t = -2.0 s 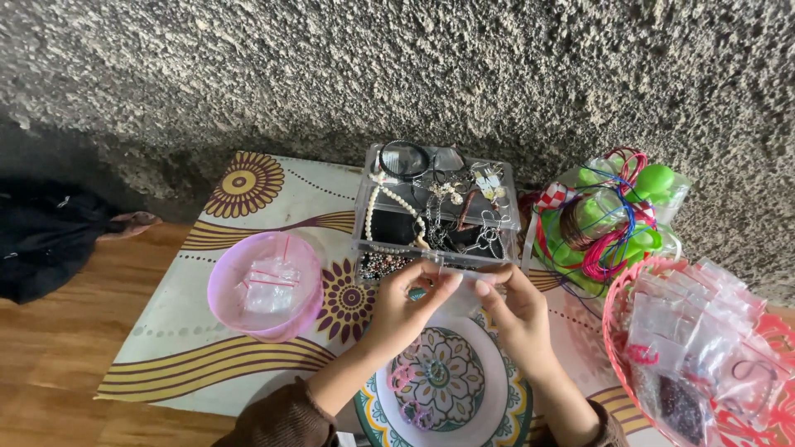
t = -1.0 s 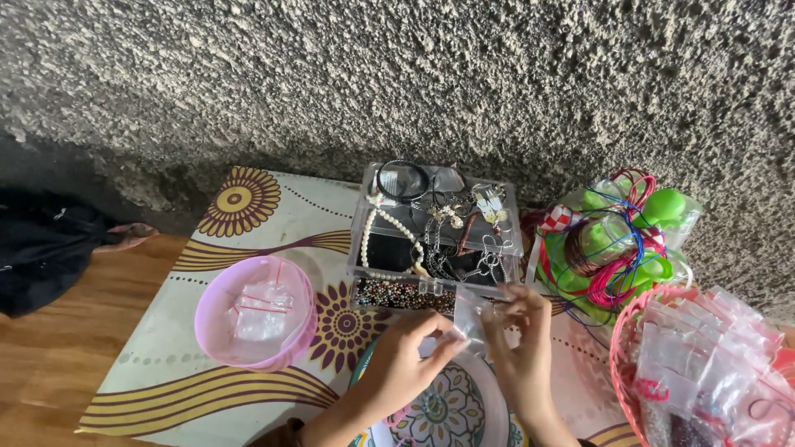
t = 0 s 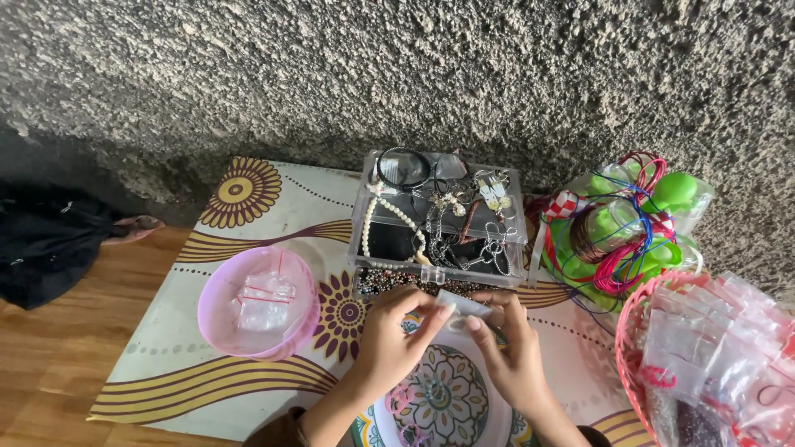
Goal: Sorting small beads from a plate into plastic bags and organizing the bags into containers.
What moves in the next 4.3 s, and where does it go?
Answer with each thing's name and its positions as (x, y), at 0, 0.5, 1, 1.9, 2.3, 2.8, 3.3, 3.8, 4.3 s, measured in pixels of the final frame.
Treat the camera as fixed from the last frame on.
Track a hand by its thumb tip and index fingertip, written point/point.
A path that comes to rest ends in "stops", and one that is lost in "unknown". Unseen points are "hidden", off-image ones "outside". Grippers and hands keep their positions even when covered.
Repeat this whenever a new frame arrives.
small clear zip bag with pale beads: (461, 309) (470, 314) (591, 371) (693, 358) (696, 374) stops
small clear zip bag with red seal: hidden hidden hidden hidden hidden hidden (246, 316) (326, 297) (415, 336)
left hand: (449, 310)/(440, 318) (458, 318)/(445, 319) (582, 374)/(566, 364) (651, 358)/(649, 354) (623, 344)/(628, 311) (324, 311)/(317, 318) (242, 296)/(231, 289) (267, 311)/(271, 319) (357, 307)/(450, 278)
right hand: (468, 323)/(479, 296) (475, 322)/(479, 304) (595, 369)/(600, 362) (705, 379)/(721, 367) (698, 359)/(767, 313) (403, 361)/(415, 281) (301, 325)/(298, 318) (329, 276)/(337, 278) (451, 371)/(442, 362)

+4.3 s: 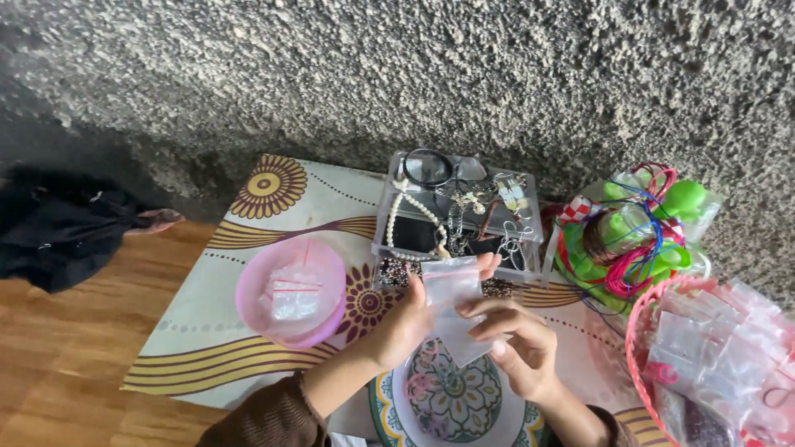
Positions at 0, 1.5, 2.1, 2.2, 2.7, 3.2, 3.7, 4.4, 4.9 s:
small clear zip bag with red seal: (456, 310) (474, 327) (462, 305) (445, 281) (439, 292) (438, 289) (452, 311) (459, 315) (451, 308)
left hand: (408, 278)/(488, 262) (473, 327)/(484, 283) (458, 314)/(470, 272) (445, 292)/(450, 253) (440, 297)/(449, 263) (438, 294)/(448, 261) (455, 310)/(474, 306) (459, 321)/(478, 316) (448, 305)/(469, 297)
right hand: (487, 347)/(477, 339) (476, 342)/(474, 333) (497, 317)/(489, 302) (474, 319)/(476, 306) (439, 347)/(441, 332) (440, 347)/(441, 338) (506, 302)/(505, 289) (492, 310)/(491, 289) (454, 344)/(456, 332)

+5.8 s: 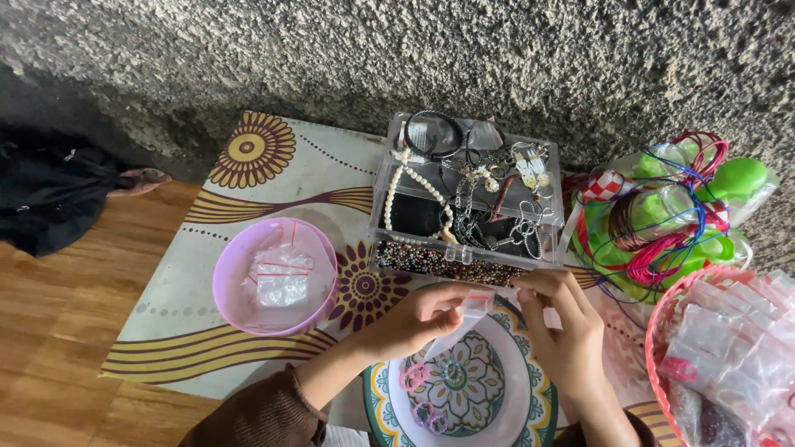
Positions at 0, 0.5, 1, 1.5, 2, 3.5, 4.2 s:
small clear zip bag with red seal: (462, 320) (468, 325) (466, 319) (462, 297) (496, 300) (483, 313) (487, 318)
left hand: (459, 317)/(490, 295) (471, 345)/(496, 307) (456, 306)/(480, 287) (465, 298)/(469, 268) (482, 298)/(479, 293) (483, 315)/(472, 308) (483, 312)/(474, 309)
right hand: (525, 295)/(519, 282) (488, 328)/(491, 317) (511, 323)/(517, 294) (464, 331)/(472, 323) (501, 311)/(503, 307) (491, 326)/(495, 324) (495, 323)/(506, 323)

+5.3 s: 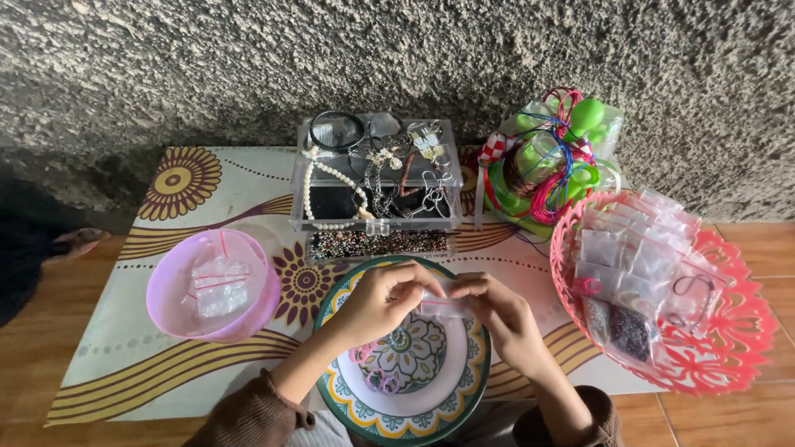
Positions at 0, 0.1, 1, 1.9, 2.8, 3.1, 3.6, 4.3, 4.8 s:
small clear zip bag with red seal: (445, 302) (458, 303) (647, 292) (668, 286) hidden hidden hidden hidden hidden
small clear zip bag with blue beads: hidden hidden hidden hidden (207, 291) (207, 291) (206, 247) (385, 238) (381, 291)
left hand: (420, 294)/(437, 300) (431, 295)/(453, 296) (619, 295)/(647, 257) (620, 296)/(624, 298) (187, 282)/(187, 278) (180, 287)/(189, 280) (196, 267)/(161, 211) (390, 256)/(374, 215) (407, 318)/(403, 268)
right hand: (475, 309)/(450, 296) (494, 322)/(463, 294) (662, 322)/(676, 281) (680, 299)/(689, 281) (237, 277)/(231, 268) (240, 287)/(232, 282) (230, 243)/(234, 242) (412, 228)/(404, 233) (401, 286)/(402, 280)

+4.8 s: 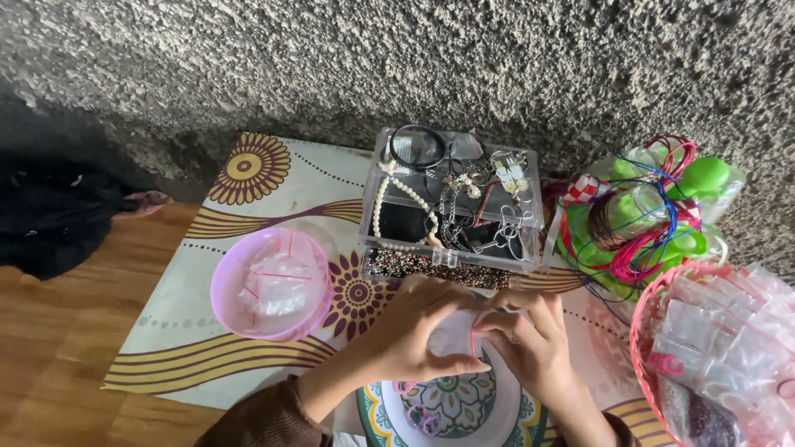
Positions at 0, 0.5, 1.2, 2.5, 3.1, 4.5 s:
small clear zip bag with blue beads: (457, 335) (467, 369) (440, 359) (442, 376) (416, 312) (464, 328)
left hand: (483, 371)/(484, 315) (471, 341)/(473, 324) (454, 344)/(461, 332) (455, 347)/(454, 355) (409, 308)/(443, 295) (463, 358)/(474, 312)
right hand: (475, 330)/(479, 325) (475, 328)/(474, 328) (469, 345)/(464, 331) (476, 356)/(482, 291) (443, 384)/(427, 355) (488, 325)/(491, 310)

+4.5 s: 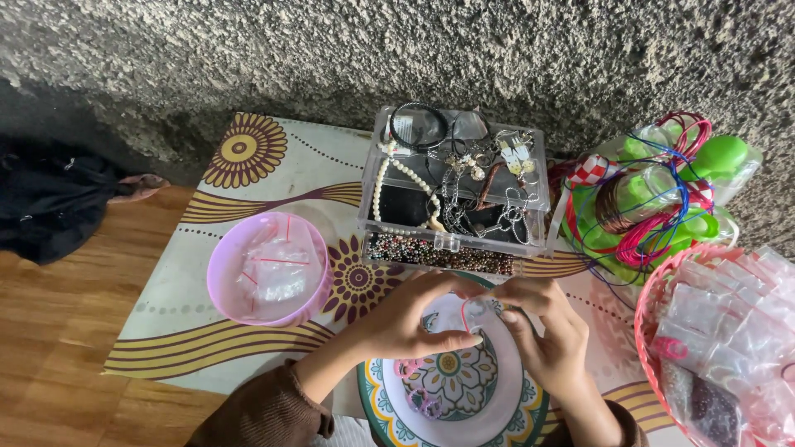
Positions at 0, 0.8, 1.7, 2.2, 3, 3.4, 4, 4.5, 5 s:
small clear zip bag with blue beads: (475, 315) (440, 296) (462, 293) (470, 317) (435, 303) (485, 261) (455, 274) (465, 271) (459, 281)
left hand: (473, 345)/(484, 298) (430, 297)/(462, 263) (458, 318)/(474, 280) (469, 337)/(482, 297) (407, 292)/(457, 273) (441, 278)/(465, 260) (462, 306)/(466, 281) (465, 307)/(469, 291) (462, 293)/(465, 274)
right hand: (499, 312)/(502, 296) (451, 342)/(450, 330) (509, 290)/(503, 276) (486, 308)/(490, 295) (463, 330)/(461, 321) (486, 309)/(498, 309) (478, 310)/(480, 291) (470, 313)/(472, 293) (469, 312)/(475, 302)

